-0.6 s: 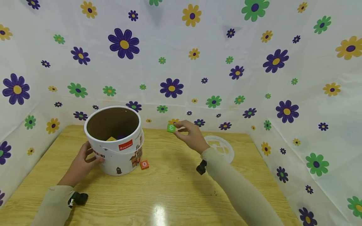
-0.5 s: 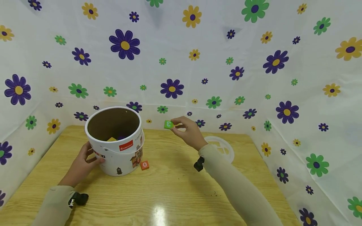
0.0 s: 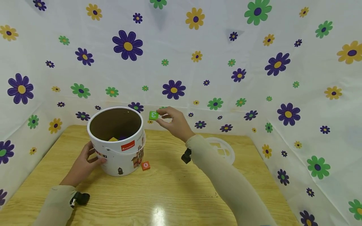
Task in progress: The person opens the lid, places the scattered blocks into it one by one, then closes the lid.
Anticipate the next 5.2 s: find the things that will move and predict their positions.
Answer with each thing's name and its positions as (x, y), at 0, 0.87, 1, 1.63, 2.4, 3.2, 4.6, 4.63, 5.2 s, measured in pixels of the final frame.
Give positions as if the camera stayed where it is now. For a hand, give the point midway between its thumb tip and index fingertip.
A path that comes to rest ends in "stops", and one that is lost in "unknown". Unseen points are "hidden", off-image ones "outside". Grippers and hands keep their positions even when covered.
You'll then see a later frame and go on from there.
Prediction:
green cube block: (153, 116) (122, 137) hidden hidden hidden hidden hidden hidden hidden
red-orange cube block: (146, 166) (146, 166) (146, 166) (146, 166) (145, 166) (164, 138) hidden hidden hidden
right hand: (158, 117) (129, 123) (133, 123) (153, 150) (149, 163) (166, 137) (142, 124) (145, 124) (197, 143)

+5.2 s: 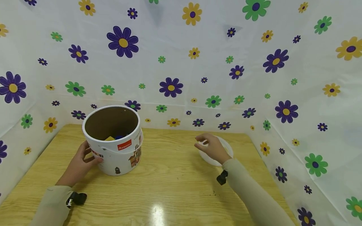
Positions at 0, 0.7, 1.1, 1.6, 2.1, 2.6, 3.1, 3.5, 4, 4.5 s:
white round lid with shape cutouts: (216, 151) (216, 150) (217, 149) (184, 120) (123, 114) (111, 122) stops
left hand: (101, 145) (102, 145) (101, 145) (102, 145) (101, 146) (82, 132) (99, 122) (100, 124) (94, 130) (98, 137)
right hand: (195, 142) (216, 163) (215, 161) (188, 134) (138, 129) (127, 137) (130, 121) (130, 121) (137, 126) (137, 131)

